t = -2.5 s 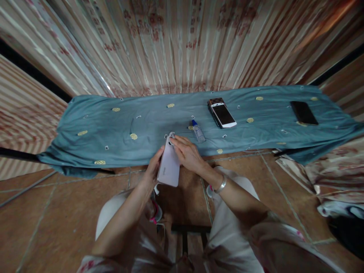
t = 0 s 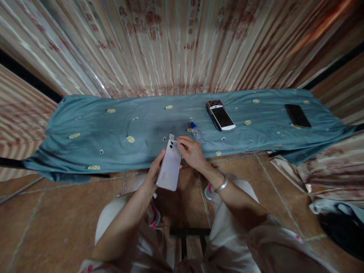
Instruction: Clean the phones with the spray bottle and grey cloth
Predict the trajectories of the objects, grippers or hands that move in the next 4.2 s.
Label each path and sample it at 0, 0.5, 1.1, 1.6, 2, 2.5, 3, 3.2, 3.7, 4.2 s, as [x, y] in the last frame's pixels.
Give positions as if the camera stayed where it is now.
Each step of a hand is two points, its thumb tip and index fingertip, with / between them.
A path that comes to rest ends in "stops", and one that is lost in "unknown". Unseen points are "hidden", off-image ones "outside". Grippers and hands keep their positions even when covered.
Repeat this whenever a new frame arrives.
lavender smartphone: [170, 166] [169, 165] [171, 165] [173, 165] [172, 166] [172, 164] [171, 162] [172, 161] [173, 155] [173, 153]
grey cleaning cloth: [176, 145] [171, 141] [167, 144] [171, 139] [171, 138] [174, 142] [180, 149] [183, 154] [189, 148] [188, 142]
left hand: [167, 151]/[174, 150] [166, 149]/[170, 147] [167, 146]/[171, 144] [171, 151]/[168, 143] [174, 152]/[166, 143] [174, 152]/[161, 140] [176, 155]/[162, 138] [169, 151]/[157, 138] [160, 148]/[175, 150] [162, 152]/[182, 157]
right hand: [178, 145]/[172, 144] [176, 147]/[168, 145] [173, 152]/[163, 148] [175, 147]/[167, 142] [177, 146]/[168, 140] [171, 149]/[169, 145] [175, 149]/[176, 151] [178, 147]/[179, 150] [184, 139]/[191, 143] [182, 138]/[183, 139]

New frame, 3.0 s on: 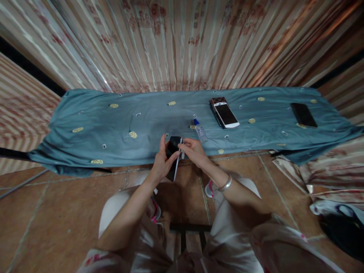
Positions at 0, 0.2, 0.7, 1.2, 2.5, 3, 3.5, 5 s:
lavender smartphone: [173, 158] [174, 157] [176, 150] [175, 149] [167, 144] [156, 138] [157, 134] [232, 119]
grey cleaning cloth: [182, 146] [186, 151] [192, 144] [191, 138] [164, 143] [162, 148] [176, 153] [239, 140]
left hand: [179, 151]/[164, 134] [172, 147]/[159, 134] [163, 144]/[177, 146] [164, 148]/[184, 153] [158, 146]/[168, 143] [147, 139]/[162, 141] [145, 135]/[163, 133] [162, 136]/[178, 137]
right hand: [178, 145]/[178, 147] [181, 143]/[181, 146] [187, 135]/[193, 140] [185, 134]/[186, 135] [167, 160]/[155, 155] [169, 167]/[157, 163] [178, 151]/[173, 148] [245, 129]/[250, 130]

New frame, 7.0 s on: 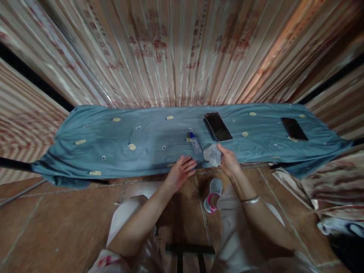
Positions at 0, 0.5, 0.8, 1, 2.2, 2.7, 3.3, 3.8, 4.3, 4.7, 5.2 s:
grey cleaning cloth: [213, 155] [177, 149] [172, 147] stops
black smartphone in beige case: [294, 129] [294, 129] [294, 129] [294, 129] hidden hidden [245, 164] [155, 173] [149, 172] [154, 169] [153, 168]
left hand: [182, 155]/[191, 158] [176, 153]/[173, 148] [170, 151]/[163, 142] [166, 152]/[161, 143] [160, 156]/[162, 149] [160, 156]/[163, 148] [169, 162]/[170, 154] [152, 160]/[164, 150] [143, 159]/[162, 156] [147, 157]/[166, 153] [146, 156]/[165, 153]
right hand: [214, 143]/[213, 148] [179, 144]/[177, 145] [187, 147]/[186, 140] [203, 144]/[200, 139] unknown

